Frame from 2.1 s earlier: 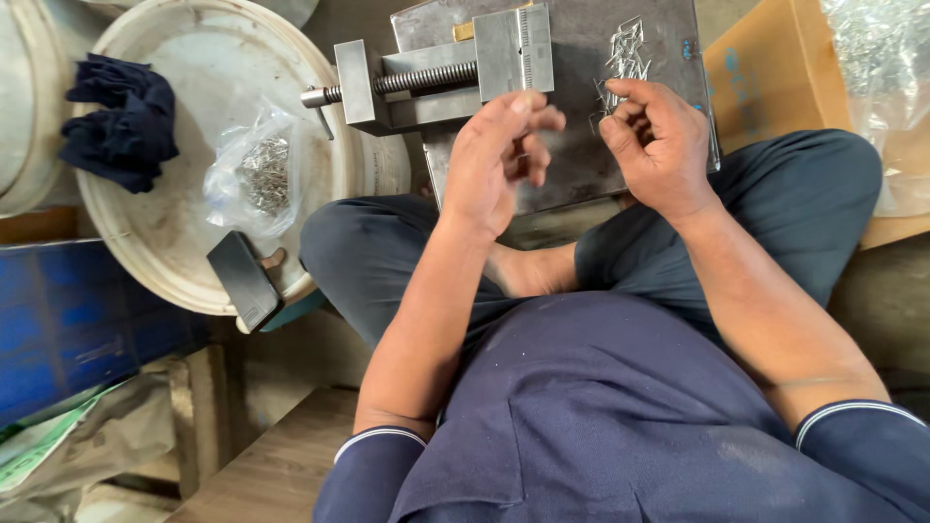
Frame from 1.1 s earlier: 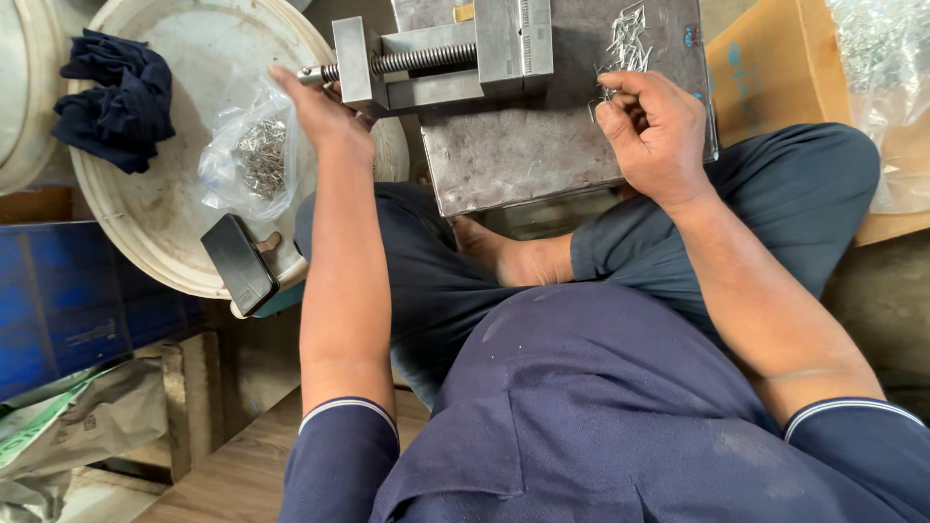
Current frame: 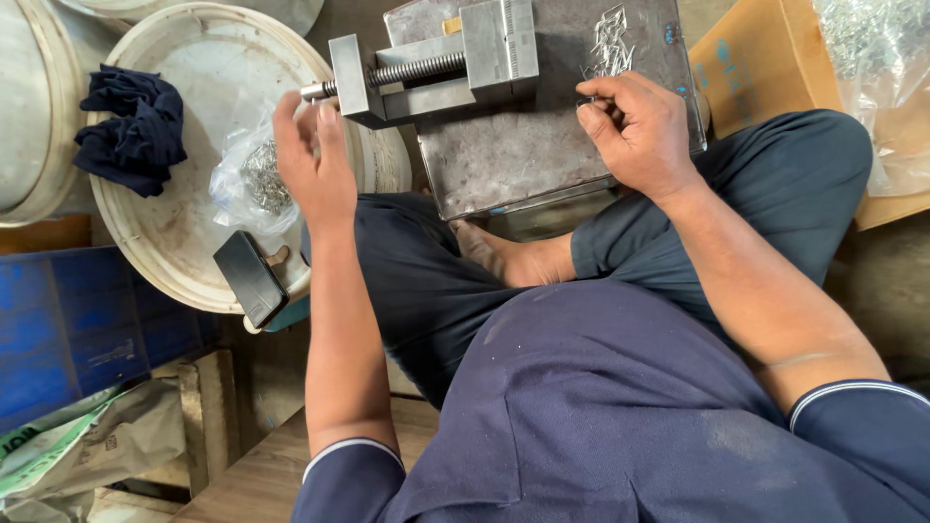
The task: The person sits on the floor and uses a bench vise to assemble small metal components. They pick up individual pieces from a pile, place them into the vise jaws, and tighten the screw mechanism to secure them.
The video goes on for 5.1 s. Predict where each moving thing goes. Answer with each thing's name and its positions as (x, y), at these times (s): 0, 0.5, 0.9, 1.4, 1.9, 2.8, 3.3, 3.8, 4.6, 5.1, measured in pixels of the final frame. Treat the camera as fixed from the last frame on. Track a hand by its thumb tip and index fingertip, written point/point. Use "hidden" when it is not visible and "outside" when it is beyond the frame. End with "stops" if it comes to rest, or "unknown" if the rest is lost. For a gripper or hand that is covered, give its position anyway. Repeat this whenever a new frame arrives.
steel vise with screw handle: (426, 67) (422, 71) (431, 54) (415, 91) (445, 86) (445, 65) stops
small brass block: (452, 25) (452, 25) (452, 25) (452, 25) (452, 25) hidden hidden outside hidden hidden
left hand: (330, 113)/(308, 99) (310, 25)/(293, 61) (307, 5)/(303, 41) (277, 34)/(280, 69) (328, 35)/(316, 47) (563, 99)/outside (529, 111)/outside stops
right hand: (584, 109)/(586, 92) (539, 96)/(539, 73) (456, 98)/outside (453, 123)/(451, 69) (465, 113)/(467, 61) outside unknown

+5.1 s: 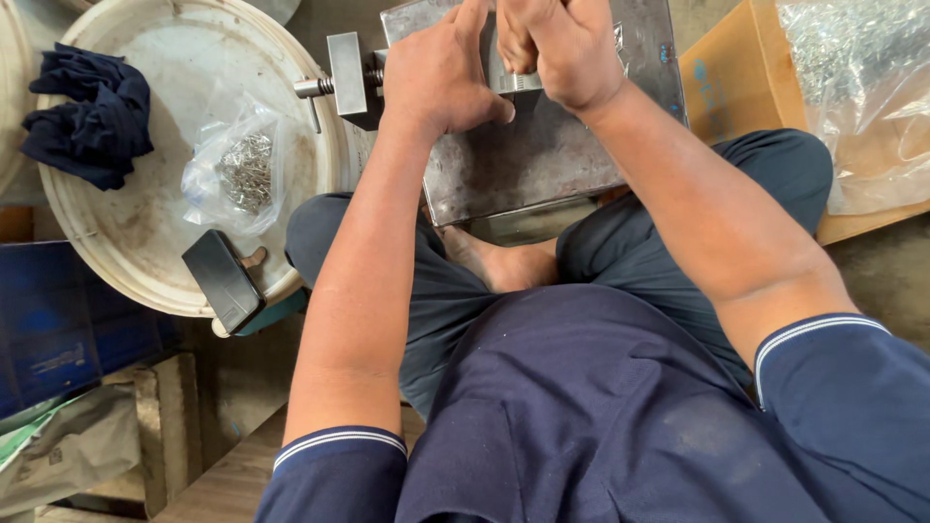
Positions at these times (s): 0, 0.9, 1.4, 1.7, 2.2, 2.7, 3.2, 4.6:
small brass block: hidden hidden hidden (521, 40) (515, 9) outside outside (472, 26)
left hand: (505, 115)/(479, 16) (508, 114)/(485, 11) (508, 114)/(482, 19) (505, 115)/(480, 20) (506, 114)/(478, 13) (510, 115)/(483, 24) (478, 102)/(428, 31) unknown
right hand: outside/(525, 48) outside/(528, 35) outside/(509, 12) outside/(524, 19) outside/(536, 24) unknown

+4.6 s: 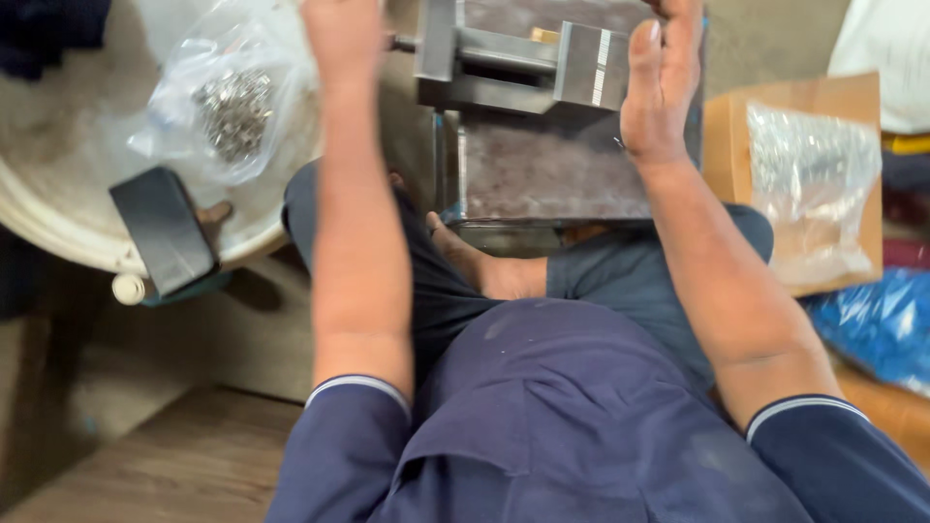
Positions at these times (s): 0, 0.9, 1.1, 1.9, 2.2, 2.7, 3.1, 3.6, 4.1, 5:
steel vise with screw handle: hidden (500, 47) (500, 51) (511, 50) (519, 64) stops
bunch of small metal pins: (602, 67) (602, 67) (602, 67) (602, 67) (602, 67) (585, 100) (572, 126) (574, 137) (560, 149) hidden
right hand: (637, 42)/(648, 6) (688, 129)/(677, 110) (686, 126)/(674, 112) (675, 129)/(667, 120) (672, 117)/(686, 83) (649, 76)/(617, 22) (626, 120)/(606, 65) (668, 144)/(689, 104) (662, 146)/(680, 114) (656, 142)/(665, 120)

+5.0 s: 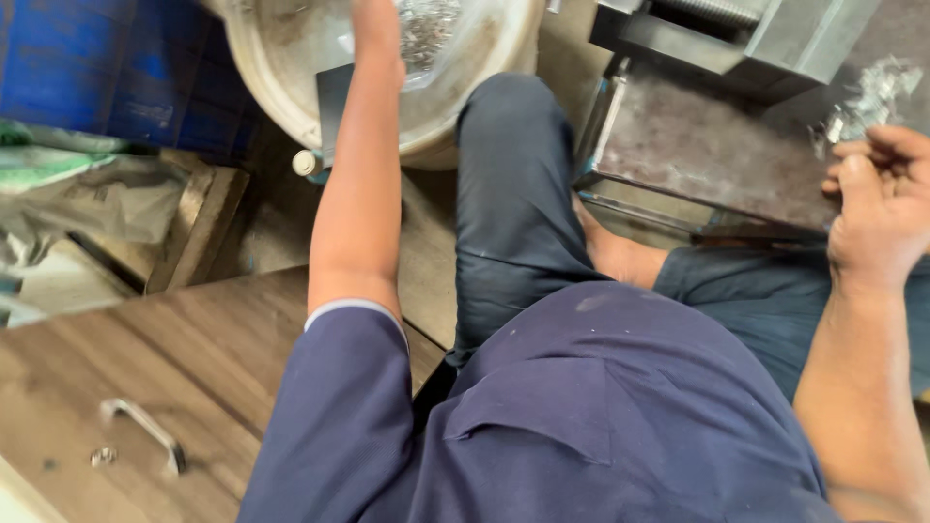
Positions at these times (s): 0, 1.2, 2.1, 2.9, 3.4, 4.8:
steel vise with screw handle: (719, 22) (685, 20) (691, 16) (710, 30) stops
small metal pin: hidden hidden hidden hidden (834, 140) (804, 147)
right hand: (839, 161)/(862, 137) (868, 164)/(876, 144) (850, 161)/(859, 142) (822, 150)/(829, 140) (836, 139)/(841, 135) (799, 157)/(814, 147)

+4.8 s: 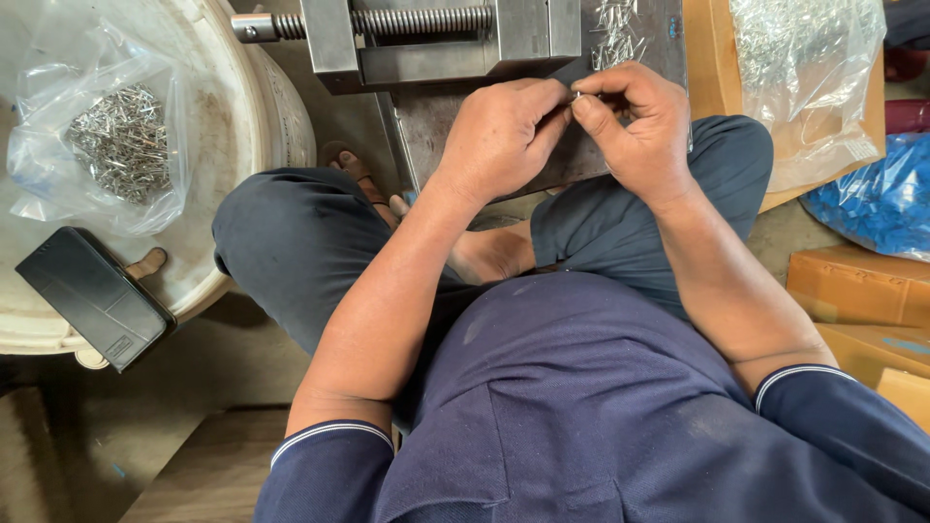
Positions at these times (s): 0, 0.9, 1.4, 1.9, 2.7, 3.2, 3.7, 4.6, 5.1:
small metal pin: (577, 96) (573, 99) (567, 112) (591, 44) outside stops
left hand: (569, 114)/(559, 107) (567, 111)/(559, 102) (562, 122)/(550, 120) (565, 114)/(550, 127) (563, 110)/(556, 126) (554, 107)/(548, 124) (523, 102)/(521, 123) (546, 133)/(527, 131) (560, 134)/(556, 127)
right hand: (577, 105)/(584, 90) (582, 97)/(581, 89) (574, 116)/(577, 106) (604, 34)/(607, 26) (597, 64)/(593, 51) (604, 71)/(606, 66) (582, 95)/(585, 94) (563, 104)/(568, 101) (571, 110)/(579, 98)

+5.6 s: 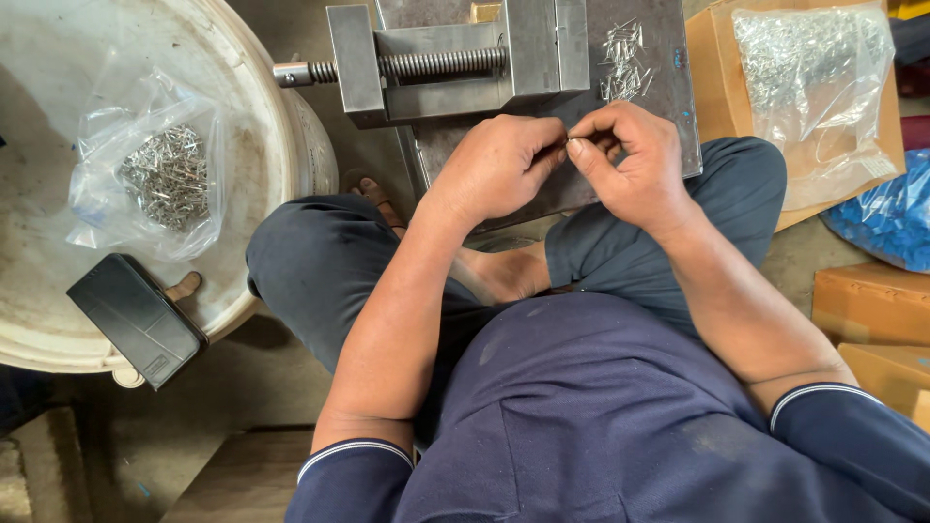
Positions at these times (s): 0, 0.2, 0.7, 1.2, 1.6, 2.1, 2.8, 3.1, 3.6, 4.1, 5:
small metal pin: (567, 137) (576, 128) (563, 21) hidden hidden hidden hidden hidden hidden (554, 28) (554, 28)
small metal pin: hidden hidden hidden hidden hidden (600, 123) (593, 123) (580, 121) (573, 141) (559, 15) (552, 16)
left hand: (562, 155)/(555, 150) (570, 157)/(563, 140) (577, 165)/(563, 139) (557, 150)/(553, 126) (561, 150)/(557, 124) (564, 152)/(559, 125) (569, 155)/(558, 131) (588, 140)/(580, 161) (576, 153)/(554, 163) (568, 153)/(549, 171) (564, 140)/(549, 165)
right hand: (573, 142)/(581, 134) (586, 120)/(594, 115) (585, 20)/(583, 14) (634, 108)/(631, 100) (609, 118)/(611, 107) (612, 114)/(615, 106) (599, 109)/(607, 108) (590, 115)/(592, 113) (585, 138)/(589, 130) (581, 14)/(585, 11) (581, 133)/(584, 123)

